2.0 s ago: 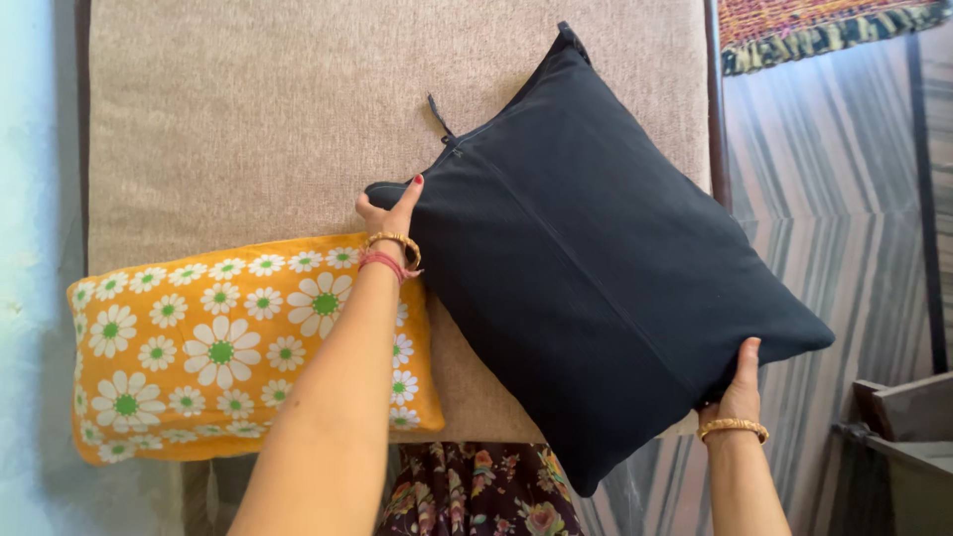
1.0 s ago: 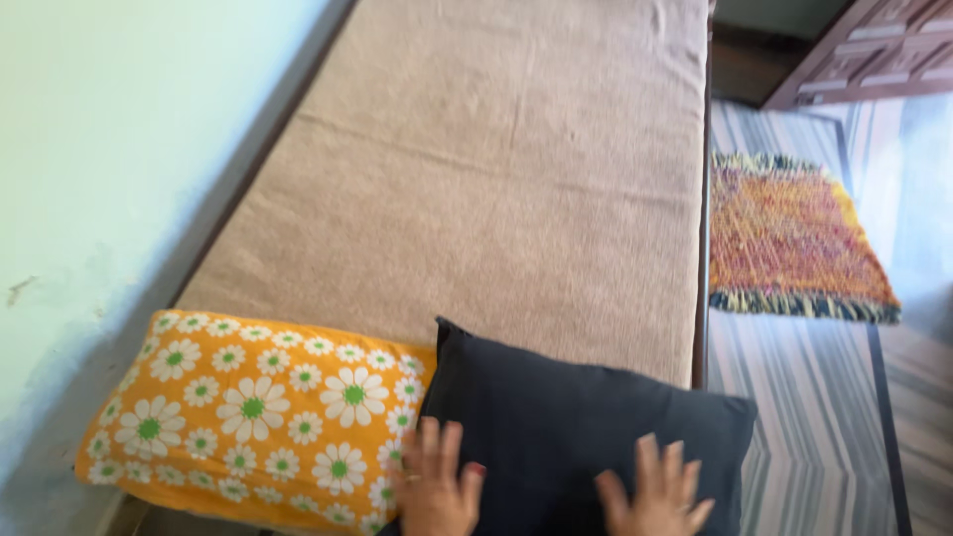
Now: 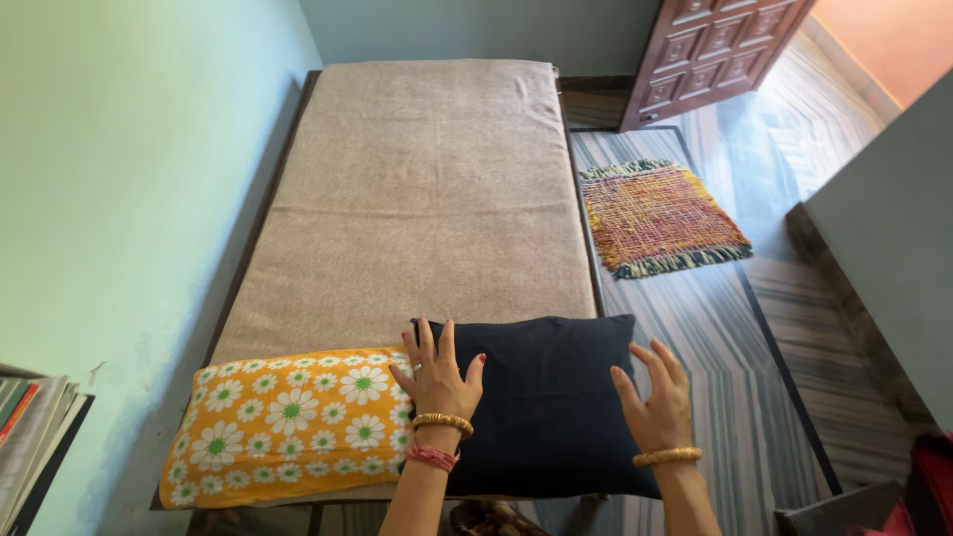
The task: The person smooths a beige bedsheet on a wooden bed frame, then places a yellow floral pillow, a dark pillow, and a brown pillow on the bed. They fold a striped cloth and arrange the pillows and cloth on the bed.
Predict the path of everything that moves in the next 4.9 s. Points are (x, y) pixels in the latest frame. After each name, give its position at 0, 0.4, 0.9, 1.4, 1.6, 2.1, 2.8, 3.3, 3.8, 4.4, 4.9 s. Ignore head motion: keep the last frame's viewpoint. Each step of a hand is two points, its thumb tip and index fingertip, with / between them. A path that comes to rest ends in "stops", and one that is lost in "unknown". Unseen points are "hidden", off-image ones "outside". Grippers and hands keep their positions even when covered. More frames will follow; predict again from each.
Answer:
brown pillow: hidden hidden hidden hidden hidden hidden hidden hidden hidden outside (512, 26)
left hand: (481, 360)/(446, 324) (654, 365)/(611, 313) outside outside outside unknown
right hand: (616, 371)/(635, 348) (852, 425)/(879, 391) outside unknown

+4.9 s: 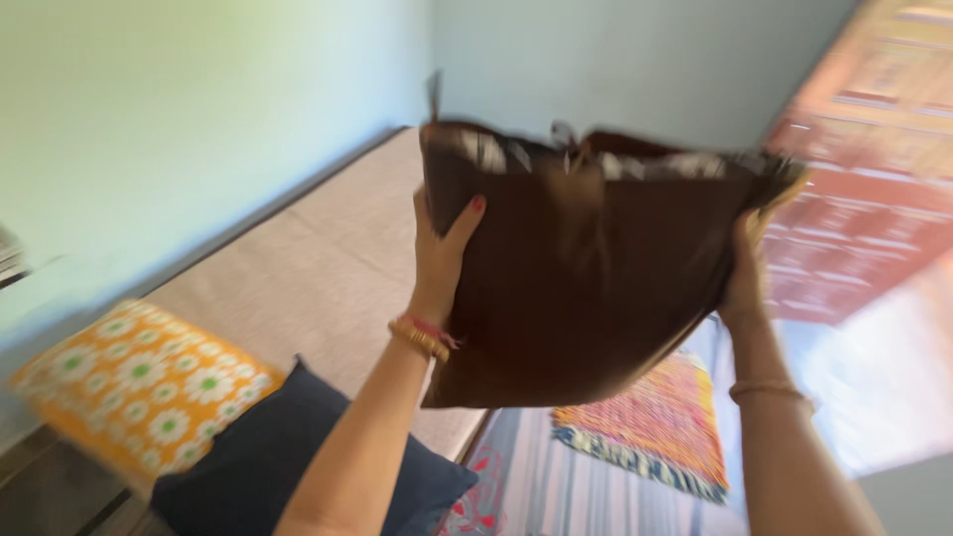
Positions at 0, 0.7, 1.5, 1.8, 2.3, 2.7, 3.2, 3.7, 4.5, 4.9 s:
brown pillow: (588, 268) (468, 294) (457, 238) (408, 164) (288, 116) (265, 187) (254, 216) (259, 212) (159, 199) (151, 183)
left hand: (474, 203)/(455, 180) (389, 287)/(382, 283) (371, 222)/(367, 223) (311, 146)/(306, 142) (230, 128)/(227, 124) (302, 278)/(299, 275) (281, 287)/(252, 315) (237, 261)/(237, 300) (150, 242)/(118, 272) (204, 245)/(163, 238)
right hand: (740, 232)/(727, 212) (508, 267)/(500, 256) (465, 200)/(457, 197) (409, 118)/(402, 112) (321, 101)/(310, 91) (355, 228)/(344, 231) (339, 247)/(339, 242) (333, 225)/(353, 237) (245, 243)/(261, 249) (247, 261)/(249, 243)

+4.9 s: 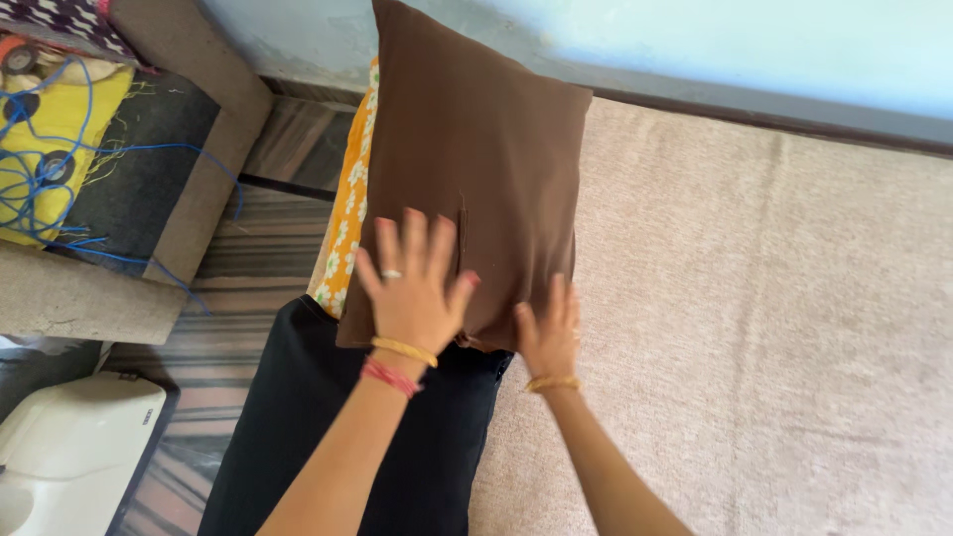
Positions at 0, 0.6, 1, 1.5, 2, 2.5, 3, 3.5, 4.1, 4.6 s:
brown pillow: (469, 186) (515, 264) stops
left hand: (466, 283)/(435, 227) (455, 398)/(450, 339) outside outside unknown
right hand: (516, 308)/(558, 279) (492, 404)/(522, 363) outside outside unknown

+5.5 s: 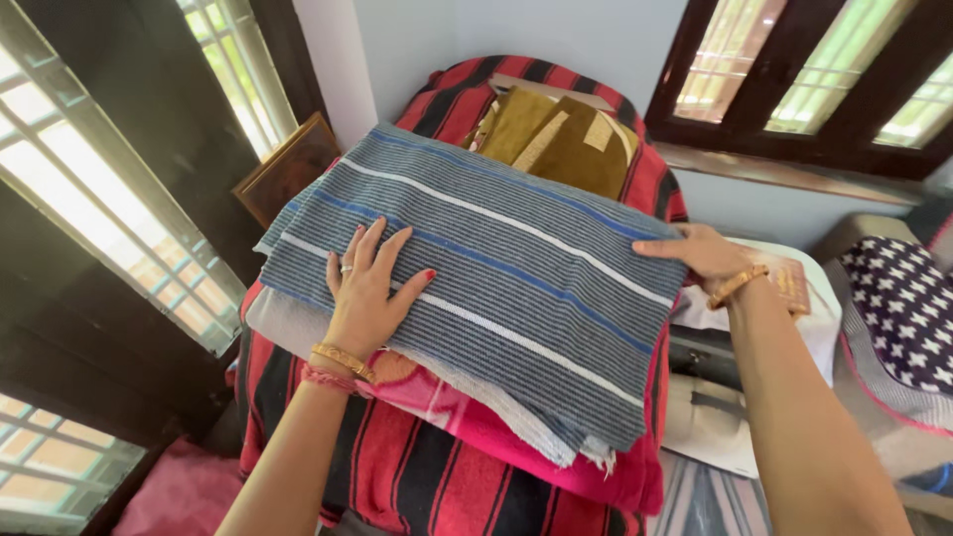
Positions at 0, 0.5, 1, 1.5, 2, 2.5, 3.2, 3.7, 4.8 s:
blue-grey striped cloth: (484, 275) (572, 315) outside hidden hidden hidden hidden hidden hidden
left hand: (431, 276)/(408, 230) (510, 246)/(517, 127) outside unknown
right hand: (637, 244)/(633, 238) (769, 358)/(788, 308) unknown

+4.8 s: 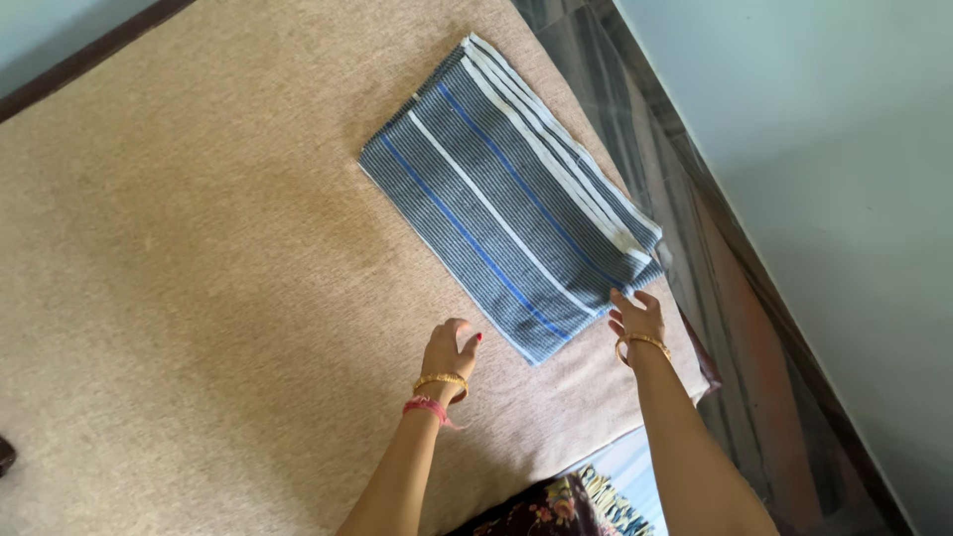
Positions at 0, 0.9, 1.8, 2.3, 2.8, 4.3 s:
brown pillow: (6, 454) (6, 454) (6, 454) (6, 454) (6, 454) outside
blue-grey striped cloth: (509, 201) (534, 232) (488, 246) (417, 211) (417, 211) hidden
left hand: (477, 335)/(465, 323) (422, 204)/(396, 216) (490, 270)/(459, 239) outside outside outside
right hand: (613, 294)/(631, 293) (655, 297)/(678, 306) (571, 304)/(593, 275) (356, 422)/(360, 394) outside outside

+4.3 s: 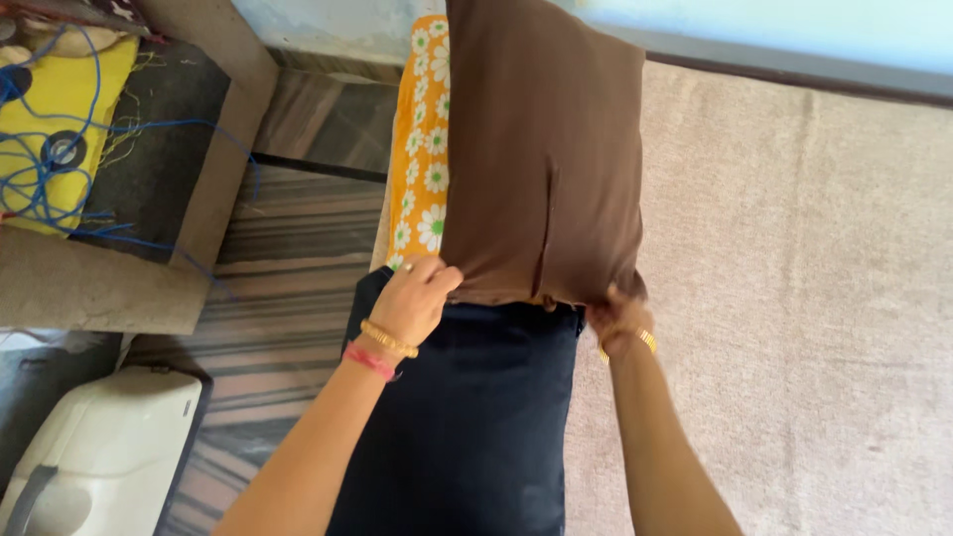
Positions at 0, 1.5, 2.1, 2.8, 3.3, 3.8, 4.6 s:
yellow floral pillow: (421, 141) (473, 167) (253, 189) (487, 266) (483, 284) (459, 300) (427, 303)
brown pillow: (543, 161) (532, 167) (516, 202) (536, 147) (536, 147) (536, 147) (566, 254)
left hand: (440, 289)/(454, 284) (397, 176)/(387, 163) (242, 268)/(192, 234) (402, 363)/(375, 357) (437, 279)/(411, 268) (381, 254)/(379, 264) (347, 262)/(363, 263)
right hand: (609, 286)/(604, 292) (613, 262)/(611, 280) (475, 307)/(465, 301) (566, 353)/(551, 352) (534, 307)/(545, 295) (568, 293)/(582, 293) (525, 327)/(558, 323)

